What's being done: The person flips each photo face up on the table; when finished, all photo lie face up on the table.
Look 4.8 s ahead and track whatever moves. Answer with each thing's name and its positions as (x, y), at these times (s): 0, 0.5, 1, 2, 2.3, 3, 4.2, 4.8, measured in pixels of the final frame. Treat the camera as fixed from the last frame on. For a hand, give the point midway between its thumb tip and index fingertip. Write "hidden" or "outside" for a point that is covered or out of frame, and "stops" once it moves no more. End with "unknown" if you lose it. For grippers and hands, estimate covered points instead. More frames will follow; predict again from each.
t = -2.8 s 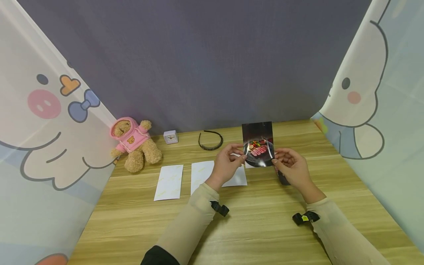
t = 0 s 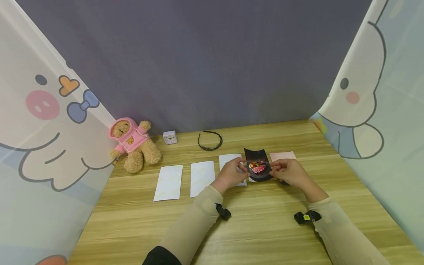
autumn forest photo: (229, 163) (229, 163) (229, 163) (229, 163) (229, 163) (229, 163) (229, 163) (232, 172)
left hand: (249, 169) (250, 171) (251, 172) (252, 176) (247, 171) (234, 178) (227, 184) (226, 184)
right hand: (272, 171) (273, 173) (275, 175) (274, 173) (272, 171) (252, 177) (236, 183) (237, 184)

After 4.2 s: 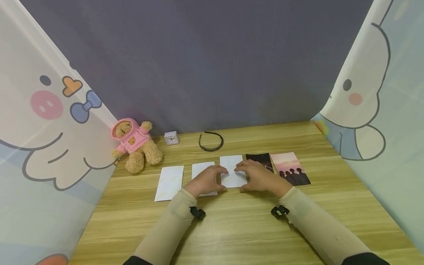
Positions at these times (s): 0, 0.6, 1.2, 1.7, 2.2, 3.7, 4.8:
autumn forest photo: (233, 171) (233, 171) (233, 169) (232, 166) (231, 163) (231, 163) (232, 160)
left hand: (227, 184) (227, 184) (226, 183) (226, 178) (224, 172) (225, 164) (225, 169)
right hand: (237, 184) (237, 185) (238, 185) (239, 181) (240, 174) (243, 159) (245, 155)

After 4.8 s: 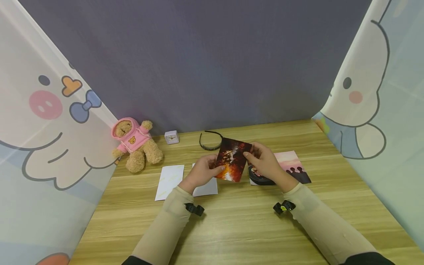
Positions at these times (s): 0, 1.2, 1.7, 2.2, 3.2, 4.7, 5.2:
autumn forest photo: (232, 160) (231, 163) (231, 153) (230, 153) (230, 154) (230, 147) (231, 153)
left hand: (225, 168) (219, 159) (216, 158) (215, 155) (215, 156) (217, 154) (218, 158)

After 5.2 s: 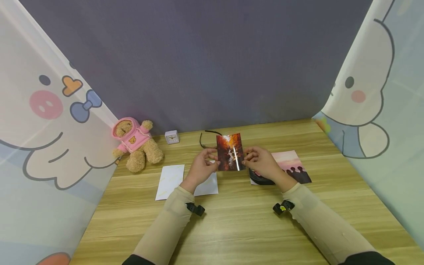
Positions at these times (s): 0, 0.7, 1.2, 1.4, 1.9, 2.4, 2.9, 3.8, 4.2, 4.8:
autumn forest photo: (231, 152) (232, 164) (234, 168) (234, 169) (234, 171) (234, 171) (229, 172) stops
left hand: (218, 157) (221, 168) (223, 173) (224, 174) (223, 175) (222, 175) (214, 175) (200, 189) (198, 189) (199, 193)
right hand: (243, 159) (244, 169) (245, 173) (245, 174) (245, 174) (243, 174) (231, 179) (213, 190) stops

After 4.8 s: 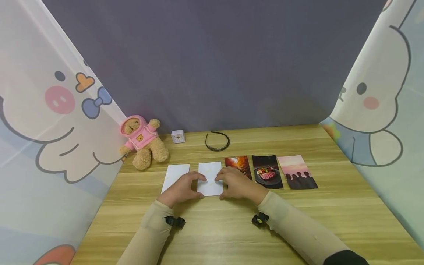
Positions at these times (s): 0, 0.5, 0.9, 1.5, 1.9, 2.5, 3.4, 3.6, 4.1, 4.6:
ramen bowl photo: (211, 179) (209, 178) (209, 176) (209, 174) (209, 171) (206, 170) (208, 173) (208, 172) (206, 172) (208, 178)
left hand: (203, 192) (203, 193) (203, 190) (201, 186) (200, 179) (200, 178) (200, 182) (198, 179) (193, 172) (195, 176)
right hand: (216, 193) (216, 193) (217, 195) (217, 188) (215, 181) (216, 170) (220, 161) stops

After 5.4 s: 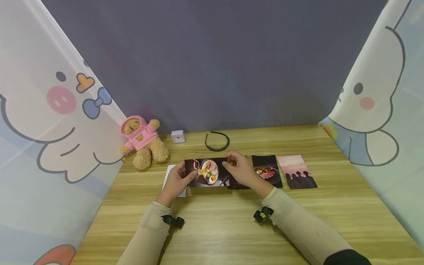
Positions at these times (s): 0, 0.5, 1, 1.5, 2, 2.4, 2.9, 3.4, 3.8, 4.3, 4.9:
ramen bowl photo: (207, 172) (203, 165) (205, 169) (206, 169) (206, 160) (208, 157) (208, 157) (208, 158) (208, 162) (210, 168) (210, 172)
left hand: (195, 171) (191, 169) (191, 174) (192, 173) (193, 173) (195, 173) (194, 173) (194, 170) (195, 171) (197, 175) (197, 180)
right hand: (222, 163) (222, 164) (220, 165) (220, 168) (220, 168) (220, 168) (220, 168) (221, 164) (220, 168) (221, 174) (219, 178)

